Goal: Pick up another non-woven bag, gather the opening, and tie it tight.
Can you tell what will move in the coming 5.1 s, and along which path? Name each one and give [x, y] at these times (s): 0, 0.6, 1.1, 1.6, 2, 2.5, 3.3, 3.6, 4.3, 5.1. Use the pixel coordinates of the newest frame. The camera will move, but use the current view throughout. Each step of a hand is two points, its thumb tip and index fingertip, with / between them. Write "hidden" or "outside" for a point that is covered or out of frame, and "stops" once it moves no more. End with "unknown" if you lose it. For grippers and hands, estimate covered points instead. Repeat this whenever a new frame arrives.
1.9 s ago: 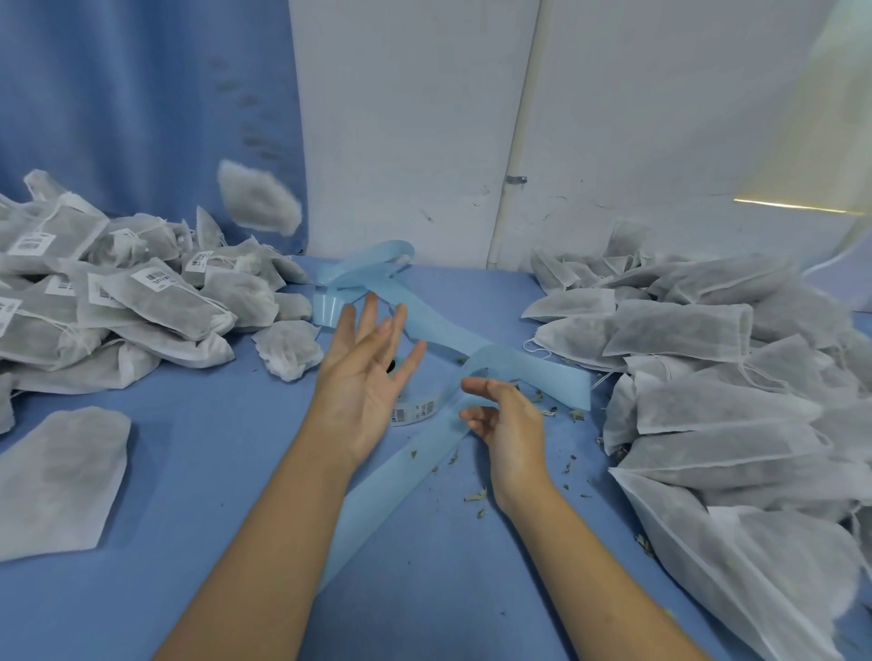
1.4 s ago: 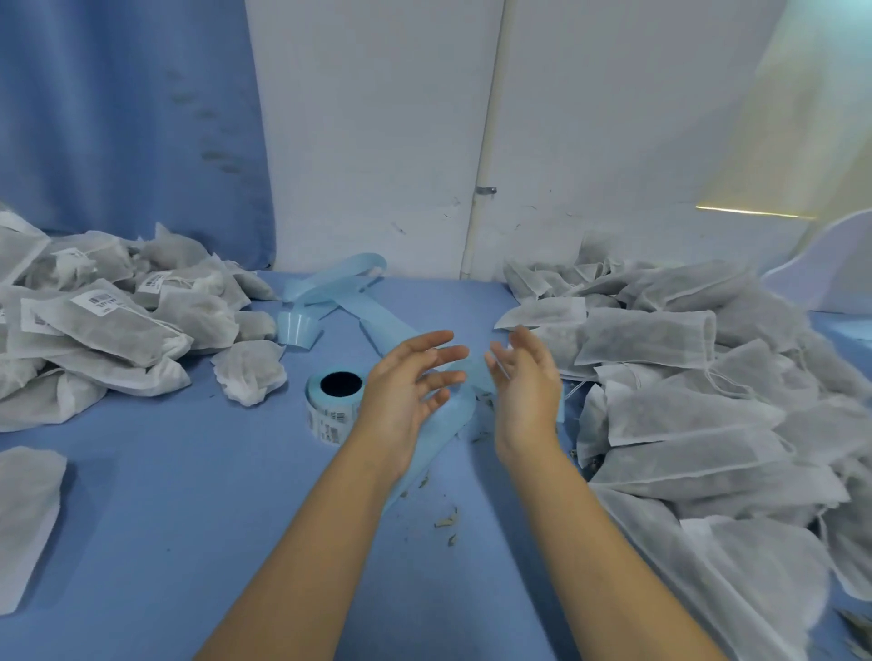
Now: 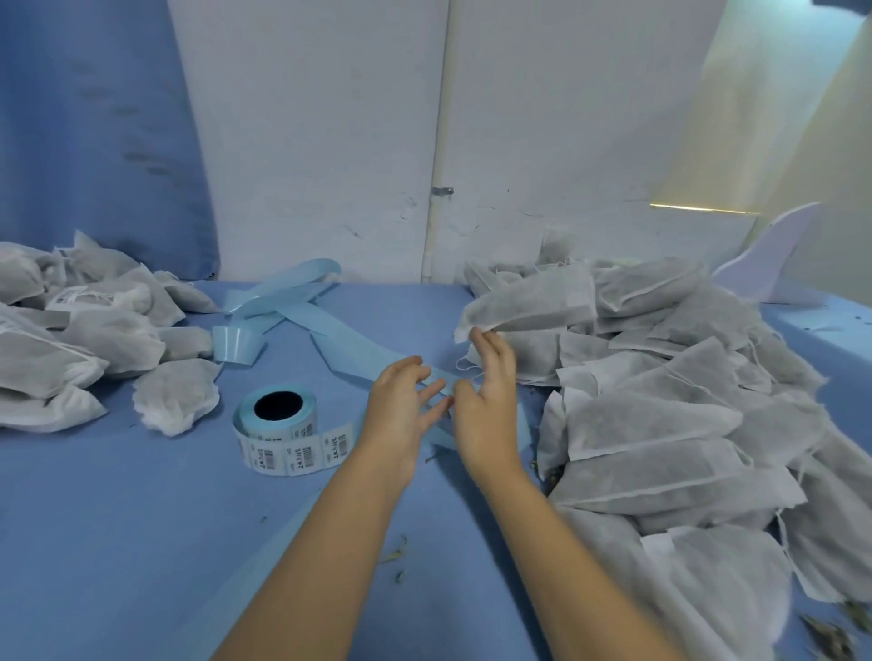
white non-woven bag: [531, 303] [370, 321] [397, 344] [385, 359] [374, 357] [379, 364] [395, 370] [387, 364] [395, 367] [381, 377]
left hand: [423, 369]/[428, 359] [377, 361]/[352, 326] [367, 381]/[364, 318] [350, 363]/[367, 376] [381, 384]/[389, 380] [372, 399]/[401, 375] [349, 378]/[368, 362] [387, 377]/[398, 373] [389, 409]/[395, 381] [395, 385]/[395, 387]
right hand: [466, 388]/[470, 331] [407, 404]/[379, 399] [390, 400]/[381, 367] [401, 407]/[415, 350] [393, 380]/[381, 399] [373, 395]/[365, 399] [421, 370]/[412, 367] [406, 377]/[405, 374] [402, 382]/[391, 378] [419, 386]/[410, 393]

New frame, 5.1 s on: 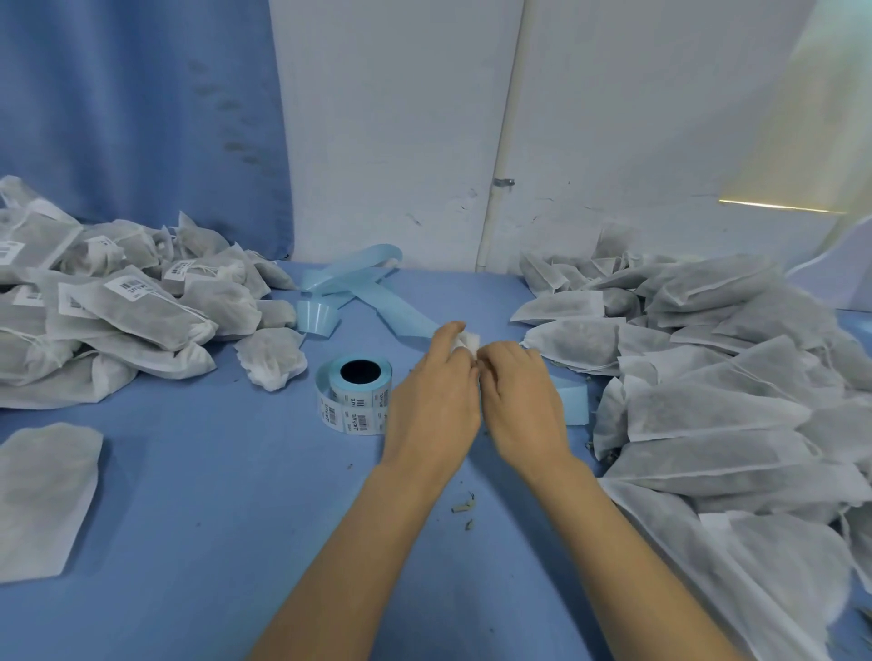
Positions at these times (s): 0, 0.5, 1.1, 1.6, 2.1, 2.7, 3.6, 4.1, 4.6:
white non-woven bag: [466, 346] [457, 352] [436, 373] [425, 365] [448, 365] [453, 366] [451, 368] [429, 365] [409, 322]
left hand: [470, 358]/[466, 361] [447, 353]/[461, 360] [410, 336]/[421, 349] [405, 337]/[418, 345] [437, 347]/[448, 357] [438, 357]/[448, 363] [446, 363]/[456, 371] [399, 378]/[424, 333] [383, 319]/[383, 317]
right hand: [488, 362]/[478, 368] [475, 377]/[459, 324] [460, 399]/[436, 370] [462, 396]/[406, 368] [464, 364]/[454, 344] [474, 355]/[478, 334] [489, 344]/[498, 321] [482, 340]/[490, 315] [463, 353]/[460, 355]

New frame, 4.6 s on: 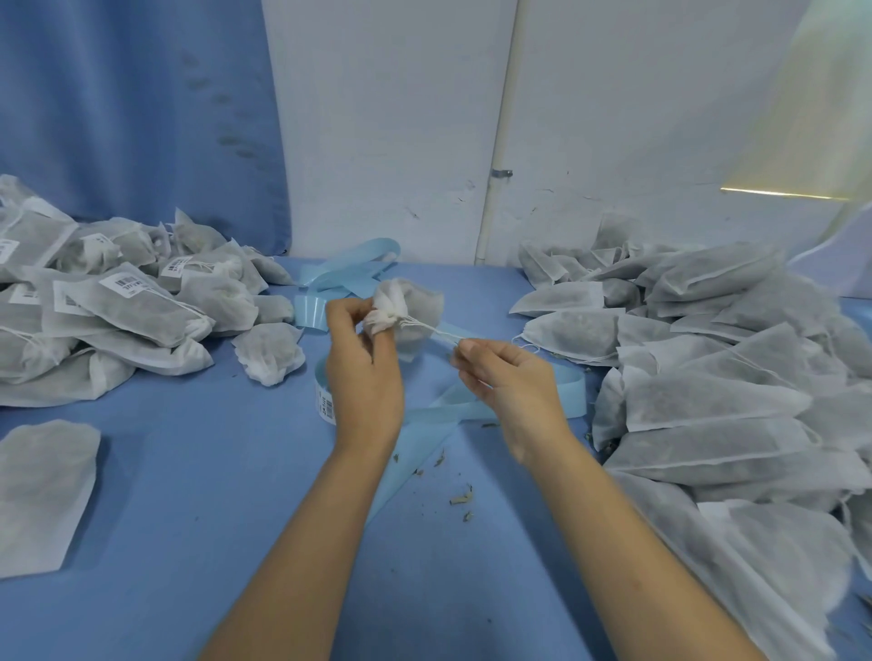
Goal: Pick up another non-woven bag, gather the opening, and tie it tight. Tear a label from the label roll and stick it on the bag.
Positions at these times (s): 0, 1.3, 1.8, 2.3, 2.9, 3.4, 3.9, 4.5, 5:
white non-woven bag: [405, 315] [383, 323] [423, 397] [415, 405] [422, 407] [422, 389] [417, 369] stops
white barcode label: hidden hidden hidden [448, 359] [466, 357] [483, 355] [461, 387] [430, 404] [437, 393]
left hand: [378, 312]/[378, 310] [382, 314]/[372, 301] [395, 371]/[395, 379] [392, 376]/[404, 398] [399, 390]/[422, 411] [399, 381]/[406, 384] [420, 371]/[423, 340] [424, 374]/[428, 341] [424, 356]/[427, 342]
right hand: [460, 345]/[456, 347] [402, 413]/[409, 394] [461, 395]/[447, 391] [471, 374]/[468, 359] [473, 365]/[463, 358] [506, 350]/[497, 340] [477, 374]/[482, 327] [447, 380]/[450, 332] [408, 387]/[453, 326]

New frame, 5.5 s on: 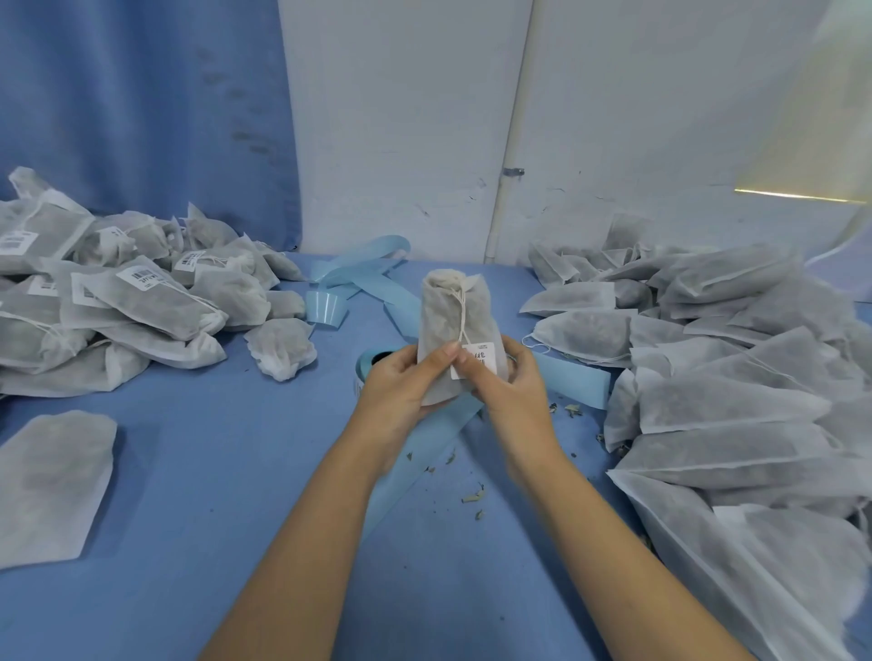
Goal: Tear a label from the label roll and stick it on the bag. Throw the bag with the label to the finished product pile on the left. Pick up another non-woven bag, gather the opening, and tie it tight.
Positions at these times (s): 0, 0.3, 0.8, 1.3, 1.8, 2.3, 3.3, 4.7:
white non-woven bag: [458, 331] [457, 341] [450, 335] [456, 325] [227, 241] stops
white non-woven bag: [583, 334] [583, 334] [583, 334] [583, 334] [583, 334] [583, 334] [584, 325] [478, 346]
white barcode label: [476, 360] [467, 363] [453, 357] [461, 350] [341, 297] [202, 237] stops
left hand: [455, 343]/[464, 347] [449, 330]/[474, 365] [437, 327]/[456, 362] [452, 342]/[453, 367] [429, 330]/[419, 294] [520, 324]/[532, 305] [511, 320]/[529, 300] [460, 356]/[478, 354]
right hand: [455, 352]/[478, 338] [447, 358]/[457, 352] [465, 342]/[451, 351] [480, 347]/[459, 352] [478, 373]/[469, 352] [548, 331]/[552, 322] [554, 345]/[554, 337] [494, 346]/[475, 370]

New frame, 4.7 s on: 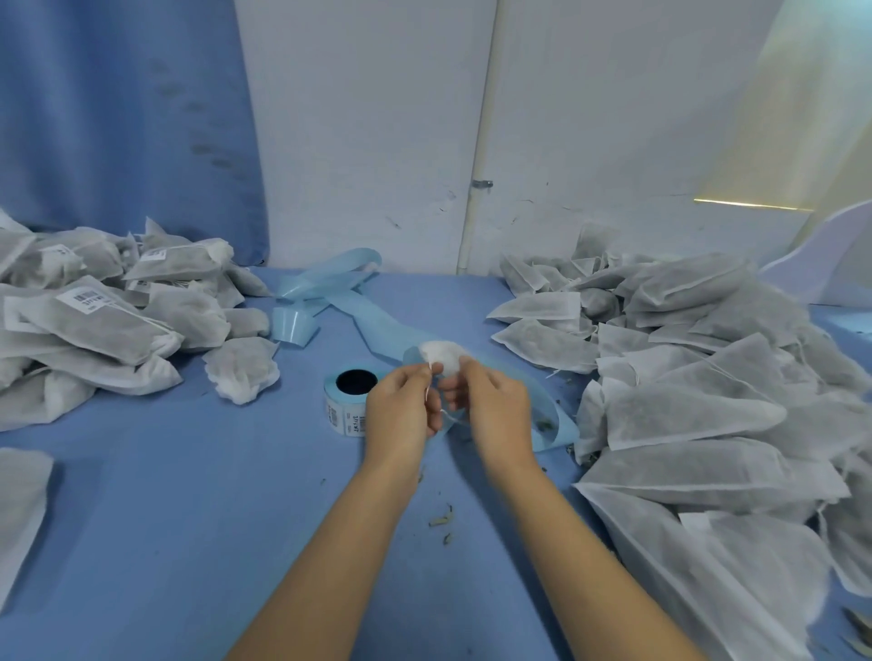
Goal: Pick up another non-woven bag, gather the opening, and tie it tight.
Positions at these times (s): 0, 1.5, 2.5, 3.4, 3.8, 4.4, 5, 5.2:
white non-woven bag: [444, 363] [462, 349] [435, 353] [420, 391] [409, 385] [432, 373] stops
left hand: [427, 373]/[444, 371] [435, 376]/[430, 387] [422, 356]/[429, 369] [398, 352]/[406, 361] [388, 342]/[395, 345] [409, 347]/[421, 354] [411, 354]/[423, 364] [408, 354]/[419, 362]
right hand: [461, 361]/[441, 387] [477, 362]/[466, 372] [458, 380]/[436, 335] [429, 387]/[411, 378] [420, 390]/[381, 372] [449, 352]/[433, 333] [449, 354]/[451, 328] [447, 359]/[446, 333]

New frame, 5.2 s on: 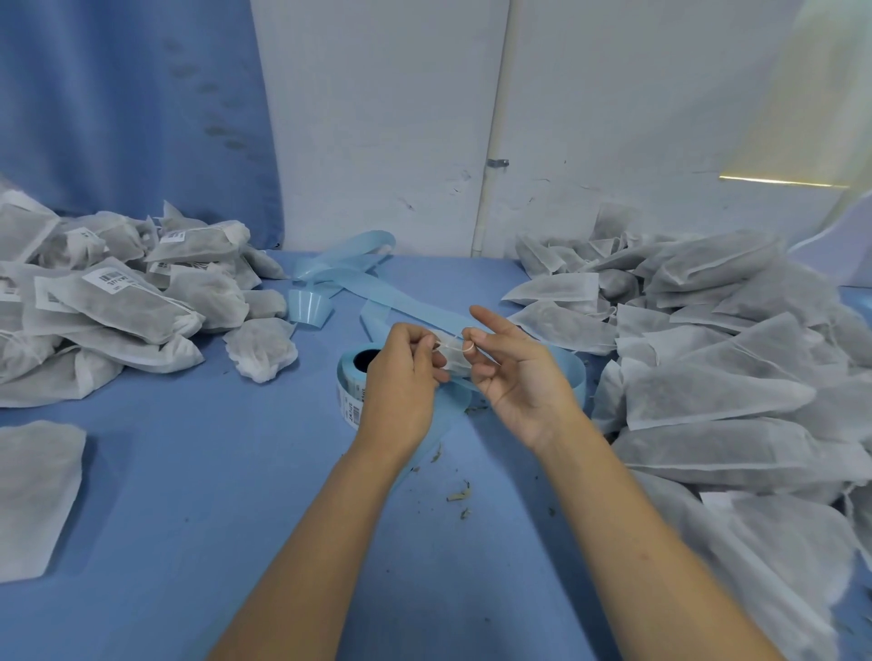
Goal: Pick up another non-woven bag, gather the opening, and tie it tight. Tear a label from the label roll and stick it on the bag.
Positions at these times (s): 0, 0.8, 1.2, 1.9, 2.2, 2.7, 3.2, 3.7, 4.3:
white non-woven bag: [454, 354] [443, 355] [424, 330] [409, 315] [418, 312] [407, 308] [401, 309] [384, 306] [401, 344]
left hand: [424, 333]/[436, 341] [412, 373]/[443, 333] [416, 330]/[410, 326] [355, 308]/[374, 290] [376, 308]/[398, 286] [419, 296]/[424, 307] [412, 297]/[415, 299] [391, 291]/[393, 296] [390, 342]/[386, 335]
right hand: [464, 338]/[463, 312] [483, 326]/[475, 303] [483, 329]/[481, 309] [447, 324]/[437, 325] [456, 323]/[448, 324] [440, 334]/[438, 337] [429, 339]/[424, 329] [408, 398]/[399, 385] [461, 378]/[458, 386]

